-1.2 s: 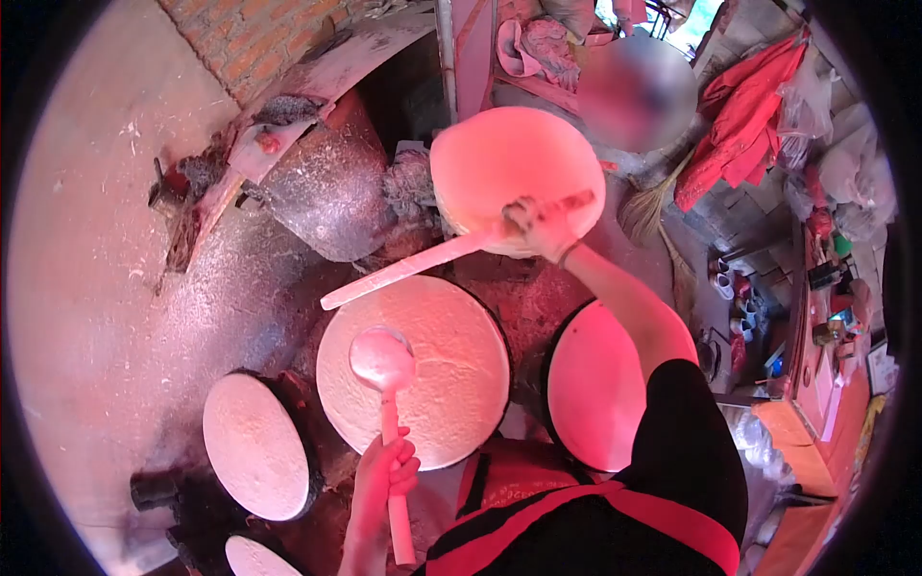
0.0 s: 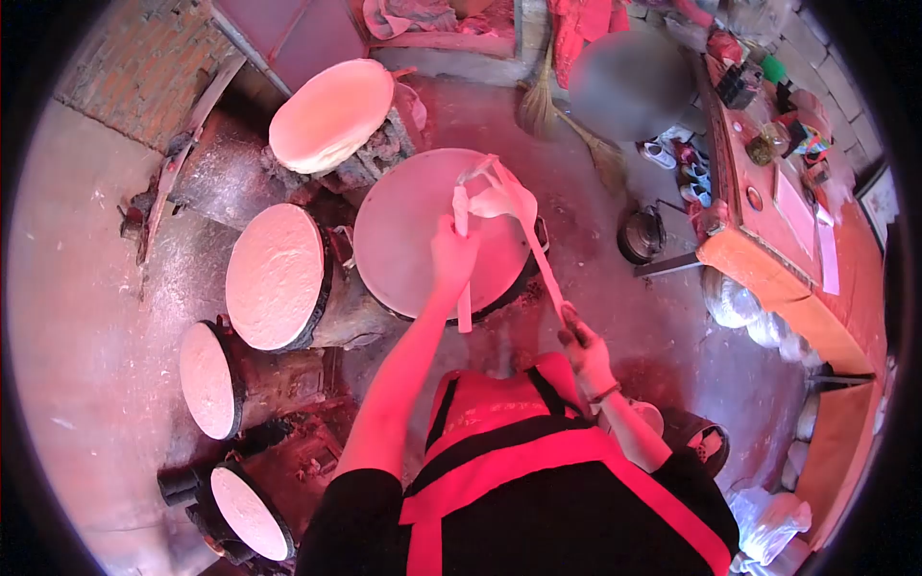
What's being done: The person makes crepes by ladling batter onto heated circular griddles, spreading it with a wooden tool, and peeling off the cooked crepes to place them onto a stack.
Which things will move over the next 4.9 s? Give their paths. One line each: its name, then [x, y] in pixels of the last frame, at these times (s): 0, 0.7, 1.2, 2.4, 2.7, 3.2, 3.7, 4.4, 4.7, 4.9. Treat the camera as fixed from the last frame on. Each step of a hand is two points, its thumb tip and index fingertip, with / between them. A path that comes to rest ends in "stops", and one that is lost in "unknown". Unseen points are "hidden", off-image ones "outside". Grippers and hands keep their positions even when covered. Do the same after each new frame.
metal ladle with wooden handle: [462, 238] [354, 345] [361, 411] [420, 423] [419, 420] [420, 422] [384, 406] [325, 463] [339, 451] [347, 437]
long flat wooden spreader: [540, 262] [487, 264] [496, 266] [485, 224] [462, 235] [450, 220] [452, 296] [365, 302] [435, 348] [411, 345]
left hand: [468, 232]/[456, 228] [374, 360]/[374, 369] [375, 417]/[379, 419] [436, 417]/[440, 409] [439, 422]/[439, 412] [439, 425]/[439, 419] [401, 421]/[405, 413] [339, 475]/[348, 466] [350, 463]/[361, 455] [362, 454]/[371, 441]
right hand: [564, 328]/[564, 306] [482, 296]/[489, 279] [491, 301]/[499, 286] [503, 235]/[494, 225] [522, 235]/[508, 232] [513, 237]/[503, 239] [522, 333]/[512, 317] [359, 327]/[368, 310] [433, 371]/[442, 354] [422, 354]/[428, 336]

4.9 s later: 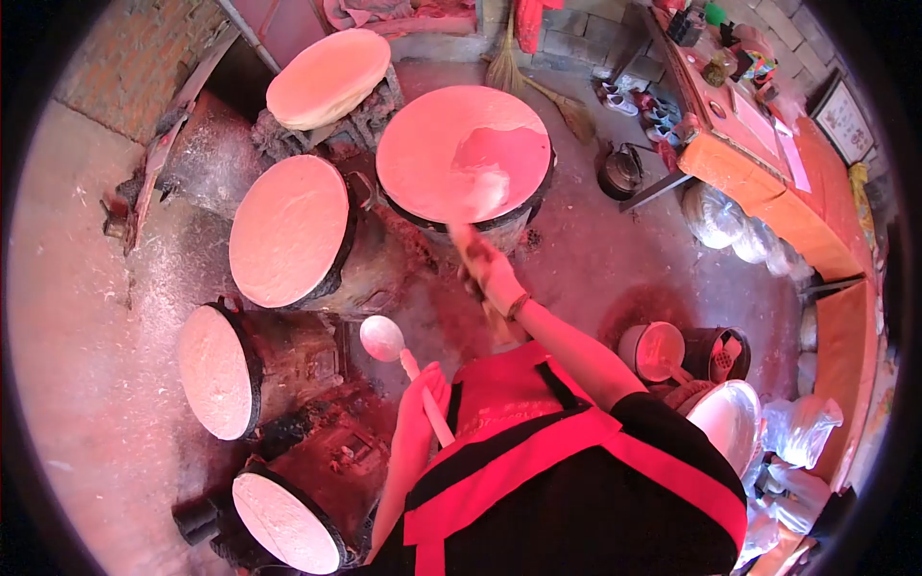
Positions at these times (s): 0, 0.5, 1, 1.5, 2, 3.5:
metal ladle with wooden handle: [408, 364] [453, 312] [479, 288] [443, 267] [444, 268] [415, 228]
long flat wooden spreader: [464, 242] [482, 221] [546, 180] [530, 143] [541, 165] [497, 253]
left hand: [430, 377]/[434, 366] [480, 319]/[477, 313] [509, 293]/[503, 285] [476, 275]/[474, 273] [460, 282]/[460, 281] [431, 234]/[433, 235]
right hand: [480, 244]/[478, 233] [531, 241]/[521, 228] [579, 206]/[566, 199] [547, 177]/[544, 160] [534, 206]/[532, 196] [530, 292]/[530, 272]

